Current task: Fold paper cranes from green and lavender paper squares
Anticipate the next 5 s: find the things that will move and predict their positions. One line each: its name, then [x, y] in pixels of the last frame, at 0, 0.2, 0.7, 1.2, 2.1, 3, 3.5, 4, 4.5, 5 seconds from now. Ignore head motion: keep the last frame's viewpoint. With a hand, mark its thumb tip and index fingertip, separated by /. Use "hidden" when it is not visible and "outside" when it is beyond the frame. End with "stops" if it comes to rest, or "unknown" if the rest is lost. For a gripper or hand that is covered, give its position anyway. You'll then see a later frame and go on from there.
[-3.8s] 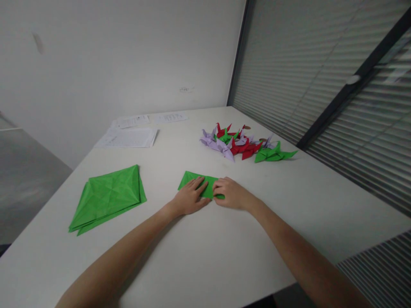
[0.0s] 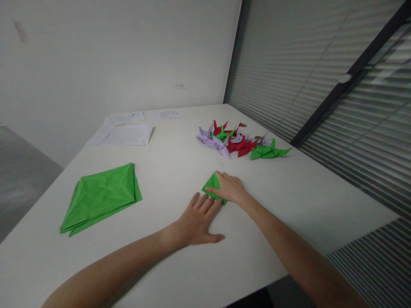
right hand: [206, 188]/[216, 175] [206, 188]/[216, 175] [206, 188]/[215, 174] [205, 188]/[215, 174] [211, 180]/[216, 174] [210, 180]/[216, 175] [211, 180]/[217, 174] [211, 180]/[217, 174] [217, 177]/[219, 174] [217, 177]/[218, 174]

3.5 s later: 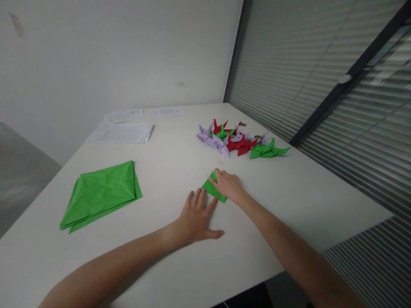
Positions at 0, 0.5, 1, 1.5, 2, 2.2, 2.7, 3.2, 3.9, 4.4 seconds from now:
left hand: [224, 235]/[217, 198] [224, 234]/[217, 199] [223, 233]/[217, 199] [223, 232]/[220, 198] [222, 232]/[222, 201] [221, 231]/[222, 201] [221, 232]/[226, 203] [220, 232]/[226, 202] unknown
right hand: [210, 178]/[216, 173] [210, 178]/[216, 173] [216, 175]/[218, 172] [216, 175]/[218, 172] [216, 175]/[217, 173] [215, 175]/[217, 173] [215, 175]/[217, 173] [216, 173]/[220, 170] [230, 162]/[231, 162] [220, 165]/[228, 163]

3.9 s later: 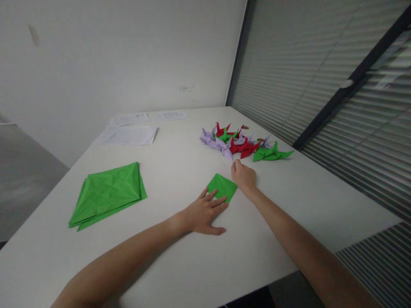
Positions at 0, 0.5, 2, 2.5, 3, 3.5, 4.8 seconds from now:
small folded green paper: [221, 188] [221, 189] [219, 188] [220, 188] [218, 189] [220, 187] [211, 182]
right hand: [234, 164]/[234, 165] [224, 168]/[231, 166] [210, 171]/[214, 167] [213, 168]/[215, 166] [210, 181]/[205, 177] [219, 173]/[220, 165] [215, 200]/[212, 200]

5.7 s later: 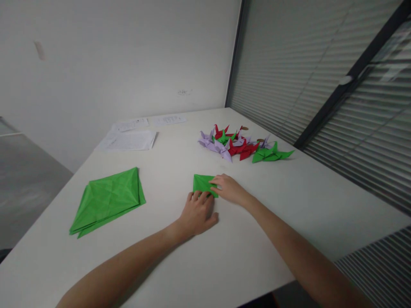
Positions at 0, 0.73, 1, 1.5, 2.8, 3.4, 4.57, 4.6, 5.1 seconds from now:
left hand: [217, 214]/[214, 200] [214, 211]/[209, 198] [213, 210]/[211, 198] [212, 211]/[215, 205] [208, 204]/[209, 192] [210, 207]/[211, 193] [215, 219]/[214, 206] [215, 218]/[214, 206] [213, 215]/[209, 211]
right hand: [212, 187]/[208, 185] [211, 193]/[207, 187] [210, 195]/[205, 189] [214, 189]/[205, 182] [224, 195]/[218, 197] [222, 194]/[217, 195] [217, 181]/[217, 183] stops

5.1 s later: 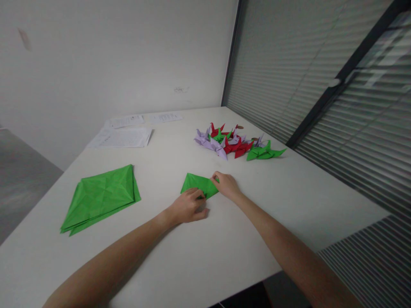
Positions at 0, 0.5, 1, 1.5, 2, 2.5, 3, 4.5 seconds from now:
left hand: [208, 211]/[204, 208] [207, 210]/[203, 210] [207, 209]/[203, 209] [206, 210]/[206, 207] [204, 205]/[208, 205] [207, 208]/[213, 198] stops

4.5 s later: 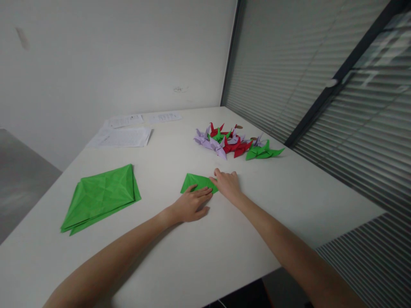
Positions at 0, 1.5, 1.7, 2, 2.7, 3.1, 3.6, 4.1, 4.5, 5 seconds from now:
small folded green paper: [200, 185] [202, 185] [201, 185] [201, 184] [201, 184] [202, 184] [202, 184] [199, 184] [193, 184] [191, 184]
right hand: [211, 178]/[217, 175] [225, 181]/[227, 182] [227, 180]/[230, 180] [223, 164]/[222, 177] [240, 157]/[238, 176] [223, 165]/[222, 183] [242, 157]/[236, 176] [218, 189]/[217, 184] [211, 196]/[208, 195] [208, 190]/[206, 194]

